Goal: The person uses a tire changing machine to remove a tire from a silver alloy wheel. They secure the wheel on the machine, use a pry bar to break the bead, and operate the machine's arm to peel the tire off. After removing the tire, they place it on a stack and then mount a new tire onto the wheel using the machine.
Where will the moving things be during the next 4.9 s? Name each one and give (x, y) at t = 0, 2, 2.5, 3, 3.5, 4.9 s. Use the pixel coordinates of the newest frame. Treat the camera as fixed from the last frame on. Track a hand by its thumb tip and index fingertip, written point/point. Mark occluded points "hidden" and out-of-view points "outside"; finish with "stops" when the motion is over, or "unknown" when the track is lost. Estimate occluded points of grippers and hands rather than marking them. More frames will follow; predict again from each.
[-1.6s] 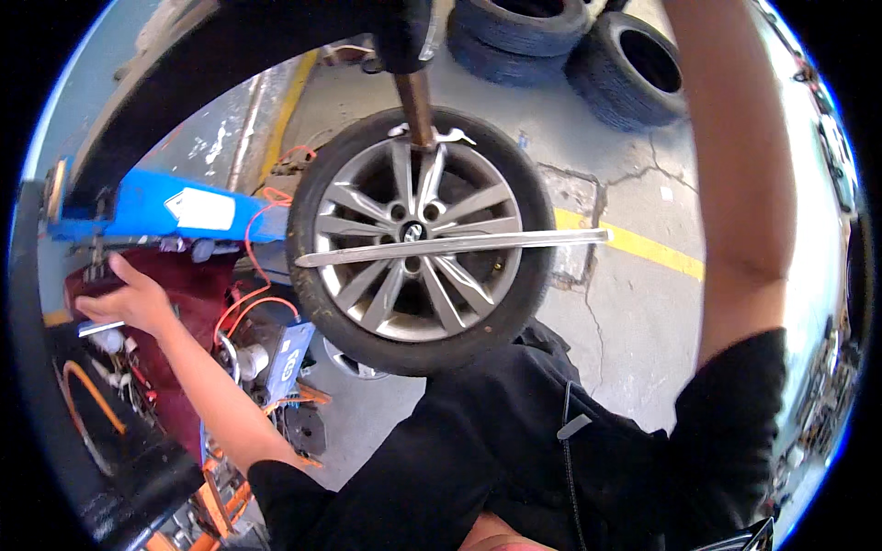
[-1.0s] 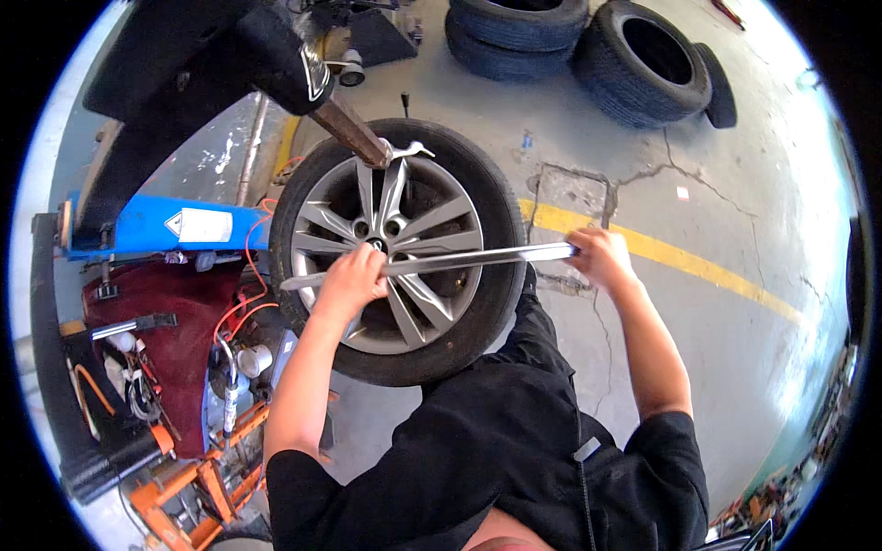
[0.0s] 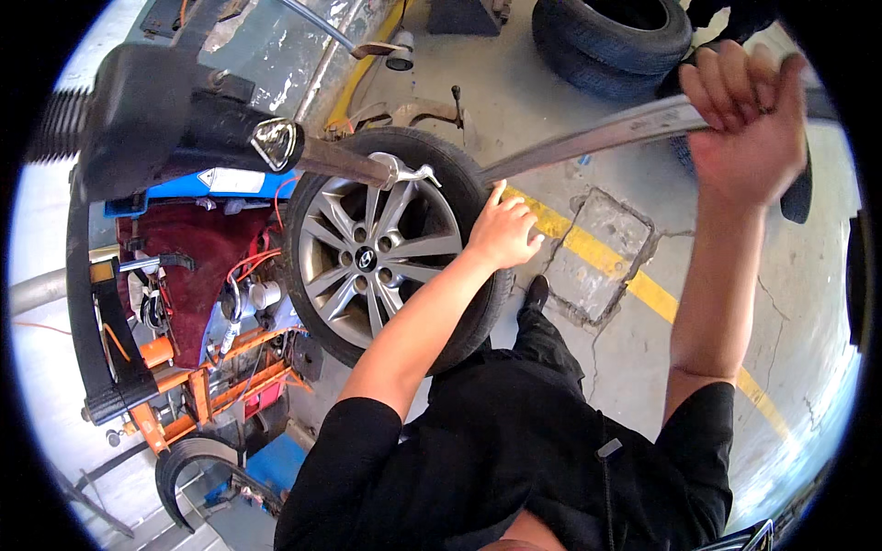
long steel tire pry bar: (661, 120) hidden hidden (152, 286) (259, 377) (382, 260)
black rubber tire: (395, 251) (401, 250) (411, 258) (404, 252) (416, 241) (382, 271)
left hand: (537, 239)/(528, 224) (294, 223)/(282, 209) (315, 225)/(296, 205) (313, 212)/(297, 189) (318, 198)/(312, 176) (306, 289)/(288, 252)

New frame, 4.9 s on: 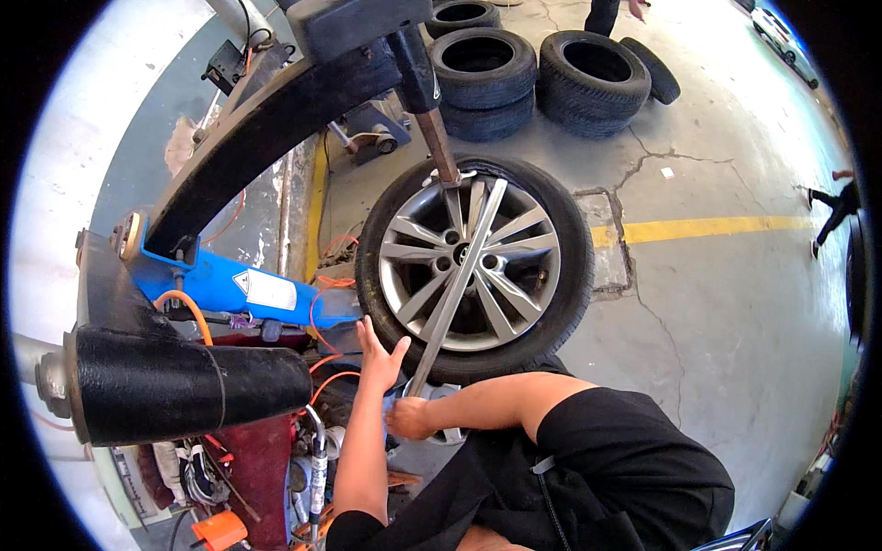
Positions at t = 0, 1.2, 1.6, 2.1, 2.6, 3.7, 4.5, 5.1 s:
long steel tire pry bar: (458, 289) (488, 338) (533, 326) (712, 330) (624, 414) (662, 334) (623, 36) (475, 38)
black rubber tire: (474, 267) (474, 267) (474, 267) (478, 270) (475, 270) (469, 267) (478, 253) (472, 244)
left hand: (406, 339)/(366, 318) (447, 444)/(431, 451) (455, 433)/(442, 432) (555, 363)/(559, 339) (524, 373)/(530, 350) (514, 287)/(505, 309) (560, 256)/(547, 295) (564, 259)/(554, 301)
right hand: (413, 437)/(396, 427) (509, 287)/(501, 287) (561, 285)/(545, 288) (692, 321)/(683, 344) (618, 401)/(617, 417) (652, 316)/(655, 337) outside/(654, 2) (464, 65)/(471, 73)

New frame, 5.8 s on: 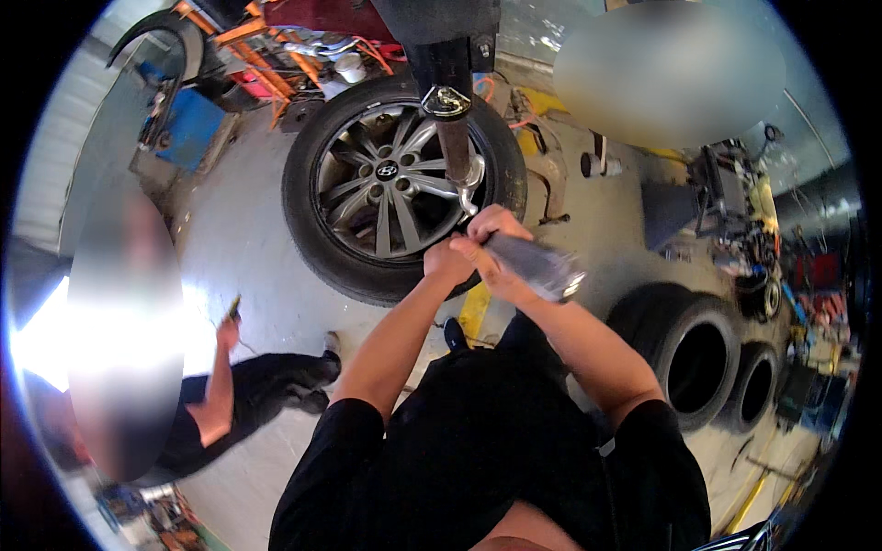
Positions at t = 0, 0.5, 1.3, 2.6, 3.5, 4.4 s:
long steel tire pry bar: (521, 259) (382, 223) (284, 266) (291, 99) (364, 157) (401, 161)
black rubber tire: (402, 189) (394, 183) (397, 188) (410, 183) (378, 185) (387, 191)
left hand: (471, 245)/(457, 246) (442, 241)/(428, 236) (455, 228)/(428, 221) (300, 70)/(295, 71) (334, 128)/(333, 103) (350, 116)/(359, 91)
right hand: (455, 246)/(482, 234) (419, 240)/(423, 214) (510, 194)/(476, 203) (526, 168)/(502, 177) (501, 206)/(542, 215) (475, 221)/(530, 248)

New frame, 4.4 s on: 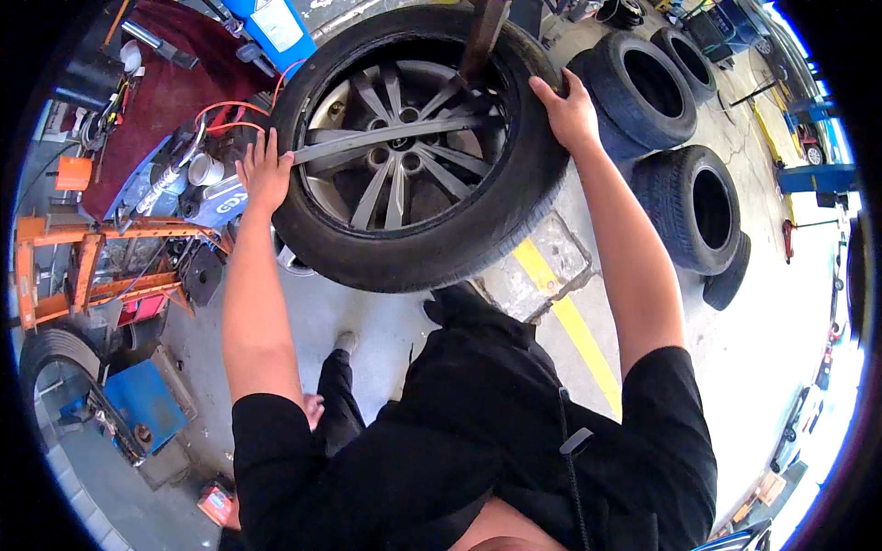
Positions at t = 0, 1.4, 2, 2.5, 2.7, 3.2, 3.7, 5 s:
long steel tire pry bar: (375, 136) (353, 119) (367, 109) (384, 89) (371, 78) (228, 153) (249, 252) (361, 209)
black rubber tire: (418, 147) (336, 115) (319, 132) (344, 118) (345, 116) (327, 123) (266, 132) (408, 84)
left hand: (289, 152)/(272, 127) (370, 118)/(381, 127) (383, 112)/(391, 116) (385, 79)/(391, 85) (370, 46)/(375, 54) (240, 173)/(233, 178) (262, 293)/(265, 287) (327, 165)/(343, 148)
right hand: (534, 79)/(568, 72) (401, 219)/(433, 208) (356, 222)/(388, 222) (303, 246)/(333, 218) (307, 256)/(333, 217) (271, 244)/(333, 209) (248, 205)/(309, 182) (361, 86)/(385, 41)

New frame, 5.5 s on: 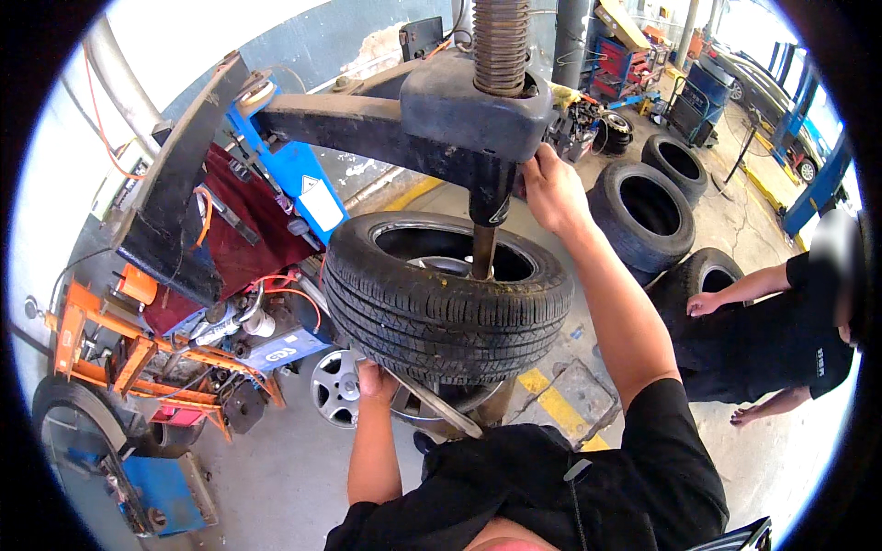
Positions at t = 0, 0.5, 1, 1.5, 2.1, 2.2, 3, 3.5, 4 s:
long steel tire pry bar: (400, 377) (393, 374) (391, 366) (352, 368) (453, 431) (472, 461) (490, 540) (497, 498) (564, 426)
black rubber tire: (446, 295) (444, 294) (460, 286) (476, 290) (507, 518) (468, 546) (284, 518) stops
black tire changer swing arm with mounting head: (420, 135) (416, 141) (442, 94) (448, 78) (448, 78) (448, 78) (448, 78) (448, 78) hidden
left hand: (378, 346)/(388, 329) (376, 345)/(387, 330) (386, 349)/(399, 336) (364, 375)/(366, 351) (428, 445)/(441, 444) (439, 468)/(453, 468) (459, 538)/(467, 537) (483, 501)/(489, 492) (525, 354)/(517, 322)
right hand: (526, 153)/(532, 162) (478, 216)/(487, 209) (462, 165)/(472, 154) (435, 297)/(445, 321) outside outside outside (556, 535)/(587, 526) (602, 498)/(605, 503)

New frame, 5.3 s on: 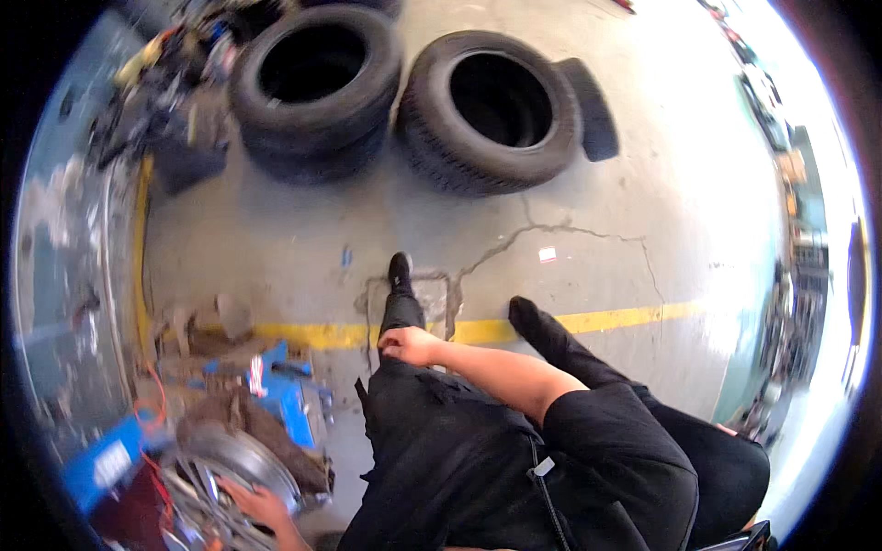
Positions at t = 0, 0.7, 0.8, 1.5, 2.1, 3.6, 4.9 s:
complete wheel with black tire and silver rim: (590, 110) (590, 110) (590, 110) (594, 149) (601, 218) (306, 311) (294, 335)
bead breaker arm with handle: (200, 320) (200, 320) (200, 320) (200, 320) (200, 320) (200, 320) (178, 296)
left hand: (252, 487)/(221, 477) (524, 173)/(518, 183) (545, 185)/(540, 194) (627, 151)/(615, 161) (625, 230)/(620, 231) (318, 332)/(289, 326) (270, 330)/(247, 338)
right hand: (387, 351)/(382, 343) (622, 135)/(621, 138) (610, 129)/(610, 134) (627, 118)/(620, 130) (597, 193)/(596, 205) (99, 445)/(92, 455) (164, 248)/(163, 247)

